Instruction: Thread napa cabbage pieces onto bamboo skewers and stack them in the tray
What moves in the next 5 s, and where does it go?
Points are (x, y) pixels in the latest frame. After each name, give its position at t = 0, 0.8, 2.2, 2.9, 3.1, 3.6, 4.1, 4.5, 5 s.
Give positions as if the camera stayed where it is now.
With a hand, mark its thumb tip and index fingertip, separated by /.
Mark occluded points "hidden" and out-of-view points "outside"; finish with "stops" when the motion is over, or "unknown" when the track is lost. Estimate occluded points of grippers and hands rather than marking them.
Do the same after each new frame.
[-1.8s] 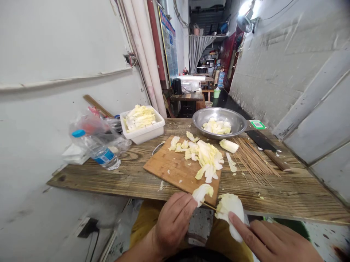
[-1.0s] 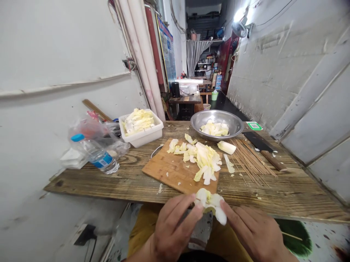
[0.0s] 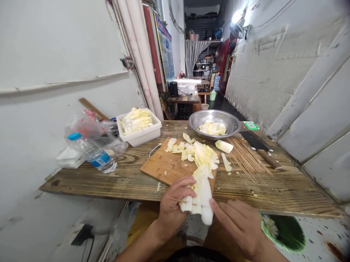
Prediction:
bamboo skewer with cabbage leaves: (201, 198) (203, 188) (255, 170) (215, 184) (213, 187) (212, 197) stops
small napa cabbage leaf: hidden hidden (196, 144) (196, 174) (191, 172) (190, 176) (193, 177) stops
left hand: (192, 196)/(196, 197) (190, 196)/(198, 193) (198, 150)/(201, 150) (195, 170)/(194, 168) (186, 171)/(189, 168) (178, 184)/(185, 181) (178, 184)/(186, 178) (178, 186)/(186, 179) (180, 184)/(187, 183)
right hand: (222, 218)/(209, 202) (217, 204)/(209, 198) (272, 197)/(267, 193) (238, 196)/(231, 189) (237, 199)/(227, 190) (243, 212)/(228, 198) (245, 216)/(229, 200) (247, 217)/(231, 200) (247, 217)/(231, 200)

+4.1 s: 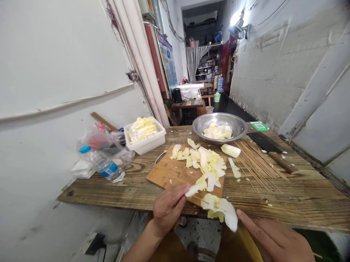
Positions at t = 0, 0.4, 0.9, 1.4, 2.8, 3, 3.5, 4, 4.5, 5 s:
bamboo skewer with cabbage leaves: (220, 209) (221, 209) (221, 209) (221, 209) (227, 220) (229, 225) (231, 228) (234, 231) (231, 231) (226, 229)
small napa cabbage leaf: (197, 187) (197, 188) (198, 188) (197, 186) (204, 215) (203, 220) (204, 224) (205, 226) (206, 225) (205, 222)
left hand: (182, 196)/(189, 189) (182, 197)/(190, 190) (183, 195)/(191, 194) (184, 196)/(191, 195) (201, 222)/(210, 218) (201, 226)/(210, 222) (201, 234)/(210, 227) (203, 230)/(211, 225) stops
right hand: (258, 233)/(238, 213) (260, 234)/(240, 213) (261, 235)/(239, 214) (259, 244)/(241, 214) (249, 239)/(229, 221) (253, 242)/(230, 225) (257, 251)/(231, 227) (262, 242)/(235, 228) (257, 248)/(234, 227) (250, 241)/(230, 223)

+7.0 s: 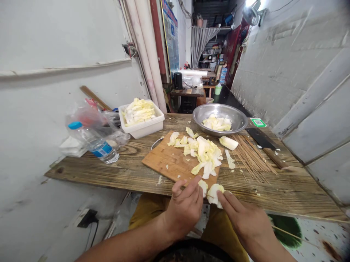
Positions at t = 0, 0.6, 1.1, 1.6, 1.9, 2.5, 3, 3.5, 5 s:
bamboo skewer with cabbage leaves: (215, 194) (213, 192) (212, 191) (212, 189) (211, 187) (198, 193) (192, 183) (172, 166) (134, 87)
small napa cabbage leaf: (203, 188) (202, 186) (202, 185) (202, 185) (198, 183) (189, 178) (181, 172) (159, 157) hidden
left hand: (201, 197)/(206, 191) (201, 193)/(204, 190) (200, 191)/(202, 192) (200, 190)/(201, 193) (203, 187)/(207, 181) (195, 183)/(198, 181) (182, 170)/(185, 165) (153, 164)/(164, 159) unknown
right hand: (235, 208)/(218, 193) (232, 202)/(215, 190) (229, 201)/(213, 189) (224, 198)/(211, 188) (225, 195)/(213, 185) (208, 192)/(204, 175) (222, 200)/(214, 204) (182, 192)/(177, 190) (133, 87)/(136, 86)

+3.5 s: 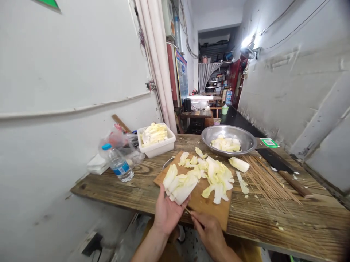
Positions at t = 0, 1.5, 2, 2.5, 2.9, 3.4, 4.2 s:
bamboo skewer with cabbage leaves: (182, 186) (152, 114) (148, 125) (154, 128) stops
right hand: (193, 216)/(187, 213) (152, 115)/(154, 113) (147, 124)/(149, 121) (165, 133)/(168, 135) (240, 177)/(238, 176) (260, 201)/(259, 196) (264, 202)/(263, 205)

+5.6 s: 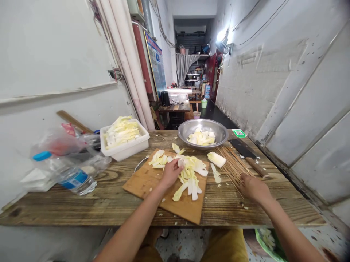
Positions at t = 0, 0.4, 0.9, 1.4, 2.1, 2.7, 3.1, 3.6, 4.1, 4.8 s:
long napa cabbage leaf: (182, 164) (173, 158) (170, 160) (172, 161) hidden hidden (177, 161) stops
thin bamboo skewer: (246, 175) (255, 176) (196, 150) (196, 152) (199, 154) (197, 152) (196, 150) (193, 160) stops
left hand: (184, 166)/(184, 161) (174, 153)/(174, 150) (171, 152)/(171, 151) (169, 154)/(169, 152) (195, 180)/(202, 176) (192, 175)/(198, 168) (180, 162)/(180, 159) (177, 157)/(179, 159) (177, 157)/(179, 158) (177, 158)/(180, 162)
right hand: (244, 184)/(243, 183) (242, 174)/(243, 178) (198, 158)/(192, 150) (200, 159)/(198, 157) (199, 165)/(199, 169) (192, 169)/(197, 175) (199, 155)/(195, 156) (194, 163)/(189, 159) stops

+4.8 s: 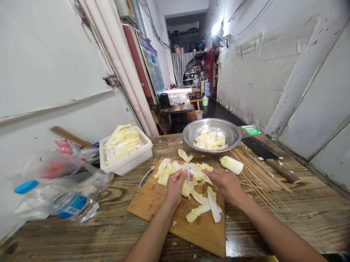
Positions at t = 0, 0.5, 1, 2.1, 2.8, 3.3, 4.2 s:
long napa cabbage leaf: (187, 177) (188, 178) (188, 180) (192, 214) (190, 221) (187, 230) (184, 221)
thin bamboo skewer: (206, 172) (205, 173) (205, 174) (197, 214) (191, 246) (192, 251) (199, 251)
left hand: (187, 170)/(191, 174) (188, 171)/(192, 178) (190, 173)/(193, 180) (190, 211)/(196, 207) (183, 243)/(191, 238) (182, 255)/(188, 256) (177, 243)/(183, 244)
right hand: (211, 177)/(202, 171) (210, 177)/(201, 172) (209, 177)/(201, 173) (211, 222)/(197, 209) (199, 256)/(189, 240) outside/(192, 251) outside/(199, 246)

